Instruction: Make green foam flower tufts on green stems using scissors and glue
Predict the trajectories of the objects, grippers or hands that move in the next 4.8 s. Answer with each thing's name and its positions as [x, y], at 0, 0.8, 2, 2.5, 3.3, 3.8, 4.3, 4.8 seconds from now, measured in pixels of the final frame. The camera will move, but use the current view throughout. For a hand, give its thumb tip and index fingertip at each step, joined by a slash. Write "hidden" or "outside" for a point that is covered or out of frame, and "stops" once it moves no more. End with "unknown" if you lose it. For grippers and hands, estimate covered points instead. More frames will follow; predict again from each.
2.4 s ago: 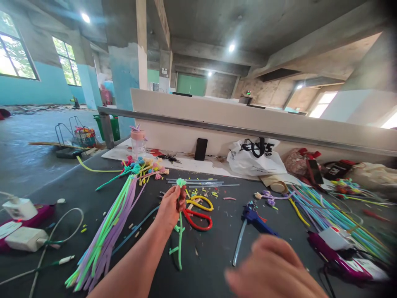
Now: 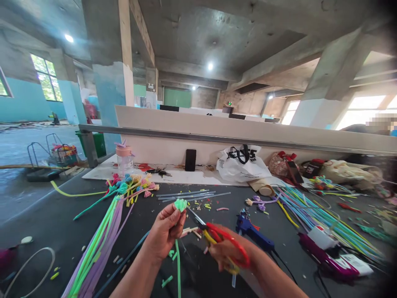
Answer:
scissors with red and yellow handles: [214, 233] [206, 232] [204, 236] [205, 236] [206, 232] [202, 233] stops
left hand: [182, 210]/[183, 214] [183, 214]/[182, 217] [183, 216]/[182, 225] [184, 219]/[182, 228] [183, 209]/[178, 213] [187, 211]/[183, 217] [188, 214]/[184, 222] [190, 216]/[187, 224]
right hand: [210, 250]/[199, 230] [200, 237]/[200, 225] [207, 244]/[203, 224] [208, 243]/[205, 224] [208, 241]/[204, 224] [205, 243]/[201, 223] stops

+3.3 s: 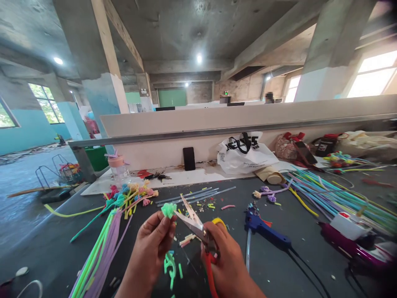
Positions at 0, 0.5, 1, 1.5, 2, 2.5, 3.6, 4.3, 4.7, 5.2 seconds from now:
green flower tuft on a green stem: [169, 211] [174, 211] [178, 212] [178, 213] [177, 216] [179, 214] [180, 217] [172, 210] [167, 209] [174, 213]
left hand: [171, 219]/[168, 223] [176, 220]/[174, 227] [179, 223]/[177, 233] [181, 225]/[179, 234] [181, 223]/[178, 234] [179, 220]/[182, 228] [183, 223]/[183, 230] [175, 218]/[177, 221] [172, 217]/[167, 223] [172, 222]/[171, 229]
right hand: [208, 250]/[201, 230] [206, 252]/[198, 230] [210, 256]/[199, 229] [209, 254]/[199, 230] [208, 250]/[200, 231] [208, 246]/[201, 227] [205, 249]/[198, 235] [207, 244]/[201, 228] [205, 243]/[200, 228] [207, 245]/[202, 222]

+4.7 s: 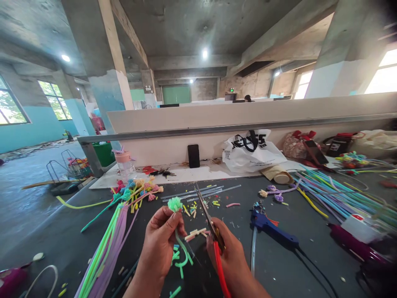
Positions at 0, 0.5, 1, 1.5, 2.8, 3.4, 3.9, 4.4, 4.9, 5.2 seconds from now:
green flower tuft on a green stem: [175, 205] [181, 209] [189, 199] [196, 202] [199, 203] [194, 209] [196, 211] [195, 212] [195, 215] [194, 216]
scissors with red and yellow handles: [215, 237] [208, 238] [200, 252] stops
left hand: [180, 213]/[174, 218] [180, 218]/[179, 225] [196, 208]/[189, 213] [199, 207]/[197, 215] [185, 208]/[187, 214] [187, 210]/[192, 214] [190, 211]/[191, 219] [186, 208]/[188, 216] [187, 212]/[190, 222] [188, 213]/[190, 224]
right hand: [211, 240]/[206, 225] [213, 241]/[208, 219] [202, 228]/[202, 234] [196, 210]/[191, 215] [201, 210]/[200, 216] [193, 214]/[193, 222] [194, 215]/[193, 223] [194, 216]/[194, 225] [194, 219]/[193, 229] [193, 220]/[193, 230]

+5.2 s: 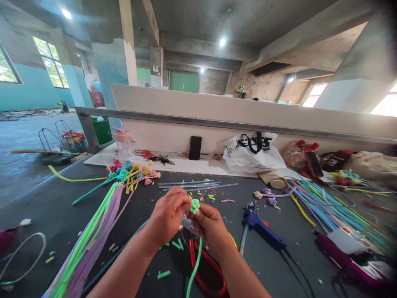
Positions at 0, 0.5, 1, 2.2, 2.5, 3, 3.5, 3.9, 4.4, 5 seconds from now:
left hand: [189, 203]/[190, 214] [189, 203]/[191, 208] [188, 205]/[190, 212] [187, 199]/[193, 205] [192, 205]/[196, 205] [190, 204]/[189, 207] [188, 204]/[189, 205] [189, 204]/[191, 204] [189, 204]/[189, 210] [189, 201]/[190, 209]
right hand: [193, 210]/[191, 220] [193, 211]/[194, 223] [199, 215]/[193, 222] [196, 216]/[193, 229] [200, 211]/[196, 222] [196, 210]/[193, 218] [195, 205]/[192, 215] [193, 206]/[192, 220] stops

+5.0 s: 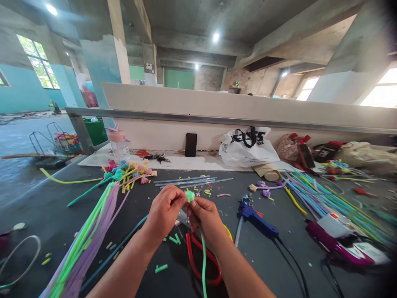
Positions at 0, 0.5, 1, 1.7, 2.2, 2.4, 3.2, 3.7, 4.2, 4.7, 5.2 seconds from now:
green flower tuft on a green stem: [190, 197] [196, 194] [192, 196] [193, 198] [193, 200] [191, 200] [194, 198] [192, 196] [189, 200] [189, 199] [182, 191]
left hand: [184, 195]/[185, 203] [187, 198]/[188, 194] [186, 199]/[190, 192] [185, 199]/[187, 199] [187, 201]/[188, 207] [187, 201]/[188, 207] [187, 198]/[194, 187] [186, 196]/[189, 183] [186, 197]/[195, 191] [193, 209]/[195, 191] [176, 188]/[189, 192]
right hand: [191, 200]/[189, 214] [197, 197]/[191, 208] [193, 201]/[188, 208] [192, 202]/[190, 212] [192, 203]/[190, 215] [191, 203]/[188, 215] [198, 202]/[195, 214] [193, 201]/[188, 209] [187, 205]/[184, 216] [188, 206]/[187, 205] [187, 201]/[184, 207]

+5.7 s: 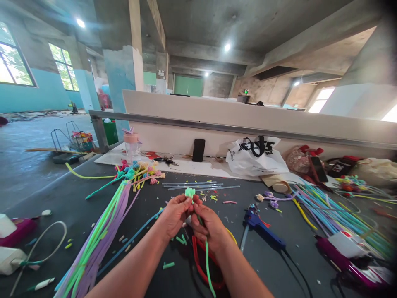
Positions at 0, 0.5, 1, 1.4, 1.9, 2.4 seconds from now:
green flower tuft on a green stem: [190, 194] [180, 189] [197, 199] [199, 200] [210, 195] [213, 194]
left hand: [195, 198]/[197, 198] [183, 192]/[184, 194] [195, 202]/[197, 211] [198, 205]/[197, 212] [210, 215]/[206, 223] [173, 264]/[169, 284]
right hand: [194, 204]/[191, 211] [191, 238]/[183, 246] [198, 205]/[196, 211] [197, 206]/[198, 211] [208, 197]/[207, 198] [210, 194]/[211, 195]

